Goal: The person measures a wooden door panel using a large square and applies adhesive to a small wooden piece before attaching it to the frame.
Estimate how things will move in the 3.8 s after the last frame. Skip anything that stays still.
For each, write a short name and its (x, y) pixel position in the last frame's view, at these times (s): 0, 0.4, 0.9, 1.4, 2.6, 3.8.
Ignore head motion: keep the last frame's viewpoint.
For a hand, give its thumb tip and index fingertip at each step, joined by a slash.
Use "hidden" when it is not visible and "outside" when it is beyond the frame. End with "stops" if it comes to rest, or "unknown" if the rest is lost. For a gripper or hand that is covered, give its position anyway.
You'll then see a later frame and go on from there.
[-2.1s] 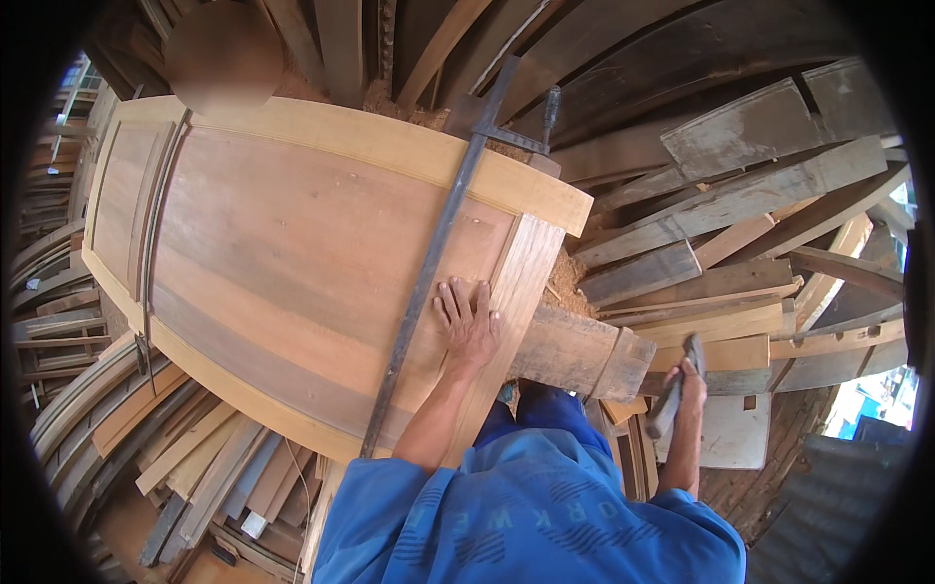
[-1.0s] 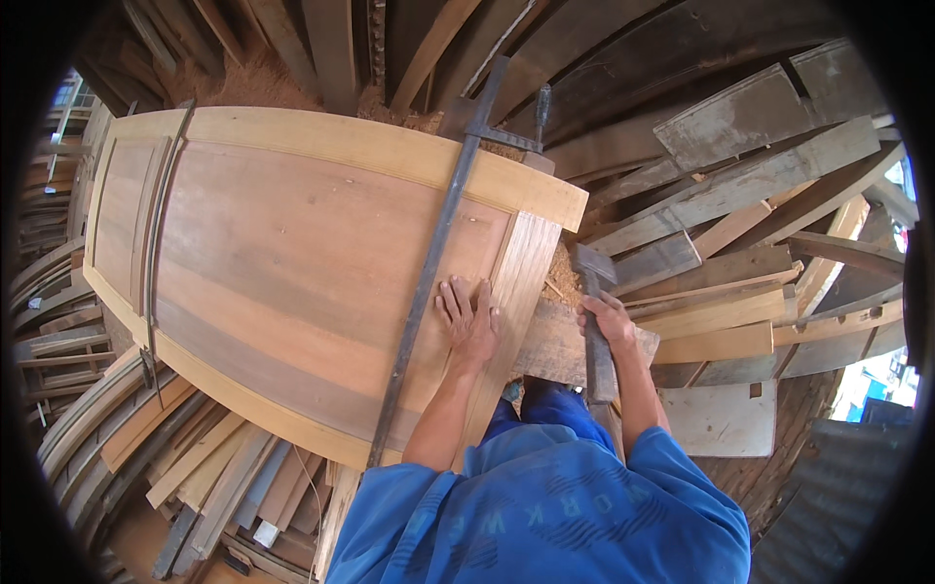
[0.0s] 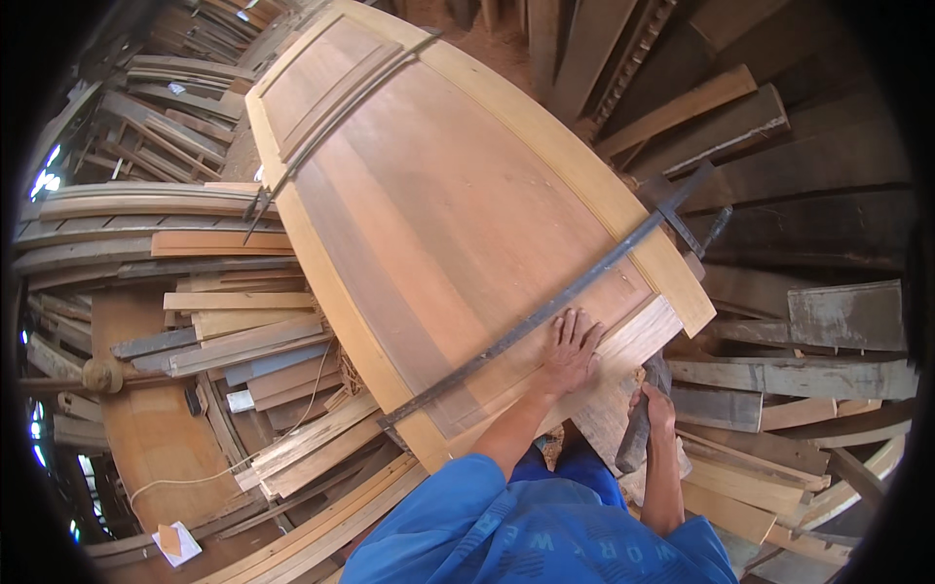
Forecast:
heavy square-headed hammer: (647, 403) (638, 441) (626, 544) (540, 496) (523, 484) (547, 487)
left hand: (597, 357)/(599, 324) (537, 396)/(551, 370) (521, 415)/(543, 380) unknown
right hand: (646, 382)/(638, 393) (642, 430)/(633, 441) (635, 529)/(627, 532) (542, 495)/(537, 496) (520, 472)/(517, 476) (546, 473)/(542, 477)

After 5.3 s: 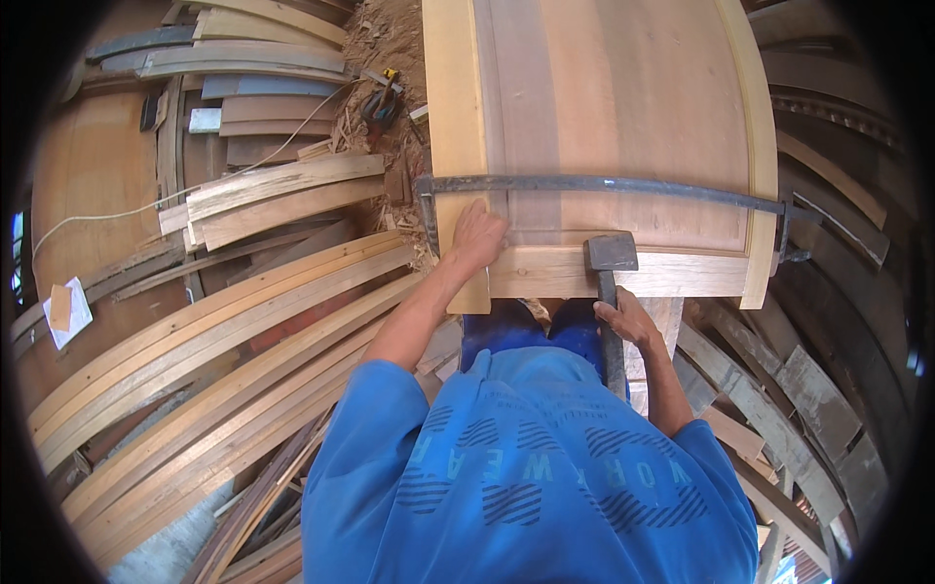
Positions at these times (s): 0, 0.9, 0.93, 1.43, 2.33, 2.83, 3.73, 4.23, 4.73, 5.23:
heavy square-headed hammer: (609, 289) (612, 291) (612, 291) (612, 291) (612, 291) (612, 291) (609, 294) (631, 277) (619, 276) (619, 276)
left hand: (499, 240)/(497, 234) (501, 236)/(501, 221) (501, 234)/(501, 217) (435, 247)/(416, 235) (446, 249)/(434, 244) (447, 250)/(420, 237) (487, 281)/(500, 253) (489, 278)/(496, 253) (485, 278)/(488, 249) (482, 277)/(482, 249)
right hand: (597, 305)/(604, 304) (557, 240)/(563, 230) (550, 238)/(555, 229) (515, 245)/(509, 239) (524, 269)/(511, 253) (537, 256)/(532, 244) (592, 311)/(616, 289) (621, 293)/(642, 267) (534, 267)/(536, 252) (520, 266)/(520, 252)

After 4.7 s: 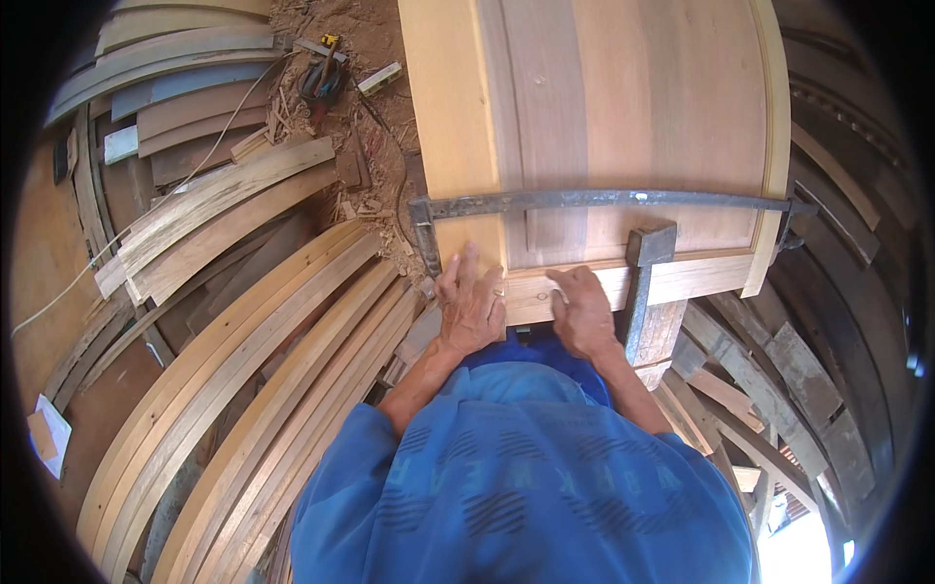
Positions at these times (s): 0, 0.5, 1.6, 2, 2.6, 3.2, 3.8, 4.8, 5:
thin wooden stick: hidden hidden hidden hidden hidden hidden (397, 242) (393, 271) (383, 277)
left hand: (498, 303)/(500, 271) (495, 303)/(493, 272) (450, 333)/(448, 331) (438, 291)/(427, 287) (426, 253)/(417, 247) (436, 226)/(431, 224) (401, 243)/(403, 233) (395, 279)/(397, 270) (377, 284)/(390, 282)
right hand: (559, 293)/(557, 274) (537, 287)/(533, 269) (594, 165)/(603, 138) (583, 132)/(599, 112) (615, 134)/(632, 115) (623, 140)/(641, 120) (597, 139)/(612, 123) (386, 261)/(395, 268) (382, 264)/(392, 273)

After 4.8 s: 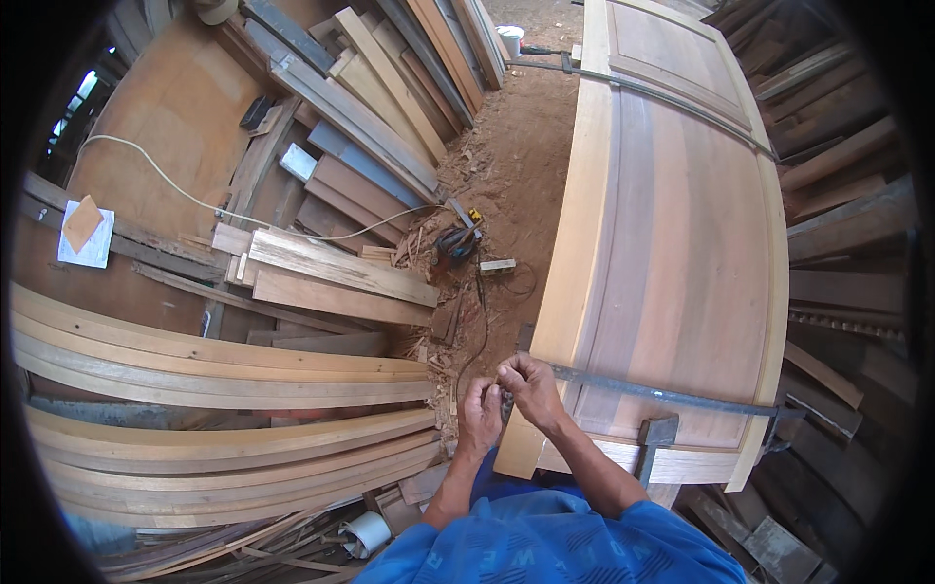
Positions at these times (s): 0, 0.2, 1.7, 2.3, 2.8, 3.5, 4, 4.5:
thin wooden stick: (498, 380) (495, 378) (551, 441) (551, 444) (549, 451) (567, 425) (566, 427) (556, 441)
left hand: (495, 386)/(496, 383) (488, 380)/(491, 387) (450, 421)/(441, 415) (455, 440)/(449, 435) (454, 447)/(447, 442) (453, 448)/(449, 445) (453, 444)/(449, 442) (451, 440)/(447, 437)
right hand: (502, 368)/(503, 377) (503, 366)/(503, 377) (557, 447)/(559, 443) (563, 452)/(560, 448) (559, 464)/(555, 457) (581, 432)/(579, 429) (581, 435)/(577, 431) (563, 446)/(562, 444)

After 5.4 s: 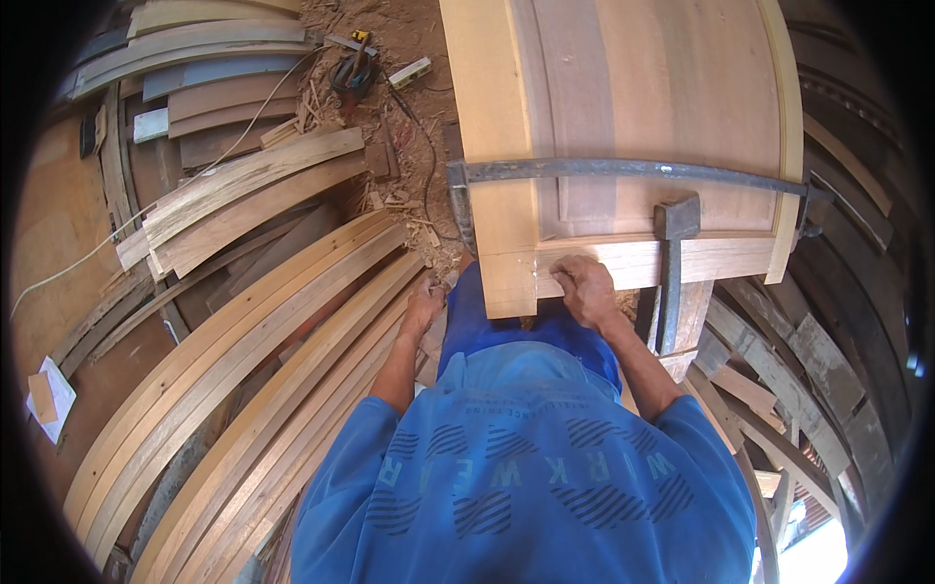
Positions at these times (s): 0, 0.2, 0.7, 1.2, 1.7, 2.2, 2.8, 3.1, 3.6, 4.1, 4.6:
thin wooden stick: (548, 270) (549, 270) (557, 239) (554, 240) (554, 243) (552, 243) (654, 253) (745, 288) (749, 268) (749, 267) (751, 257)
left hand: (441, 287)/(437, 284) (440, 287)/(435, 284) (443, 286)/(438, 283) (445, 290)/(443, 287) (450, 298)/(448, 298) (440, 281)/(439, 282) (470, 239)/(468, 222) (483, 231)/(479, 215) (478, 210)/(464, 204) (482, 211)/(464, 208) (484, 216)/(472, 209)
right hand: (557, 276)/(557, 272) (559, 276)/(556, 271) (574, 241)/(574, 237) (574, 244)/(571, 240) (574, 253)/(568, 246) (573, 251)/(567, 245) (664, 265)/(663, 257) (744, 298)/(745, 296) (747, 272)/(746, 273) (746, 273)/(744, 271) (755, 263)/(750, 262)

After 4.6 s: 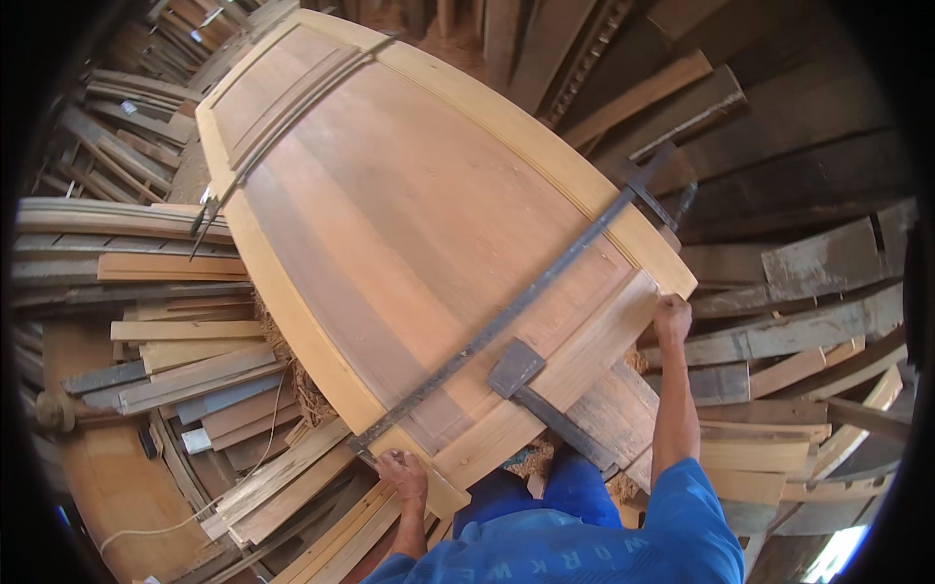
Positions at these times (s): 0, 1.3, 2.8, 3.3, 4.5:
thin wooden stick: (657, 296) (444, 446) (441, 447) (441, 447) (470, 472)
left hand: (408, 454)/(398, 454) (428, 464)/(432, 451) (431, 464)/(436, 452) (431, 464)/(436, 452) (434, 465)/(426, 442)
right hand: (663, 297)/(662, 300) (463, 441)/(461, 439) (454, 438)/(448, 433) (447, 436)/(451, 431) (473, 474)/(476, 470)

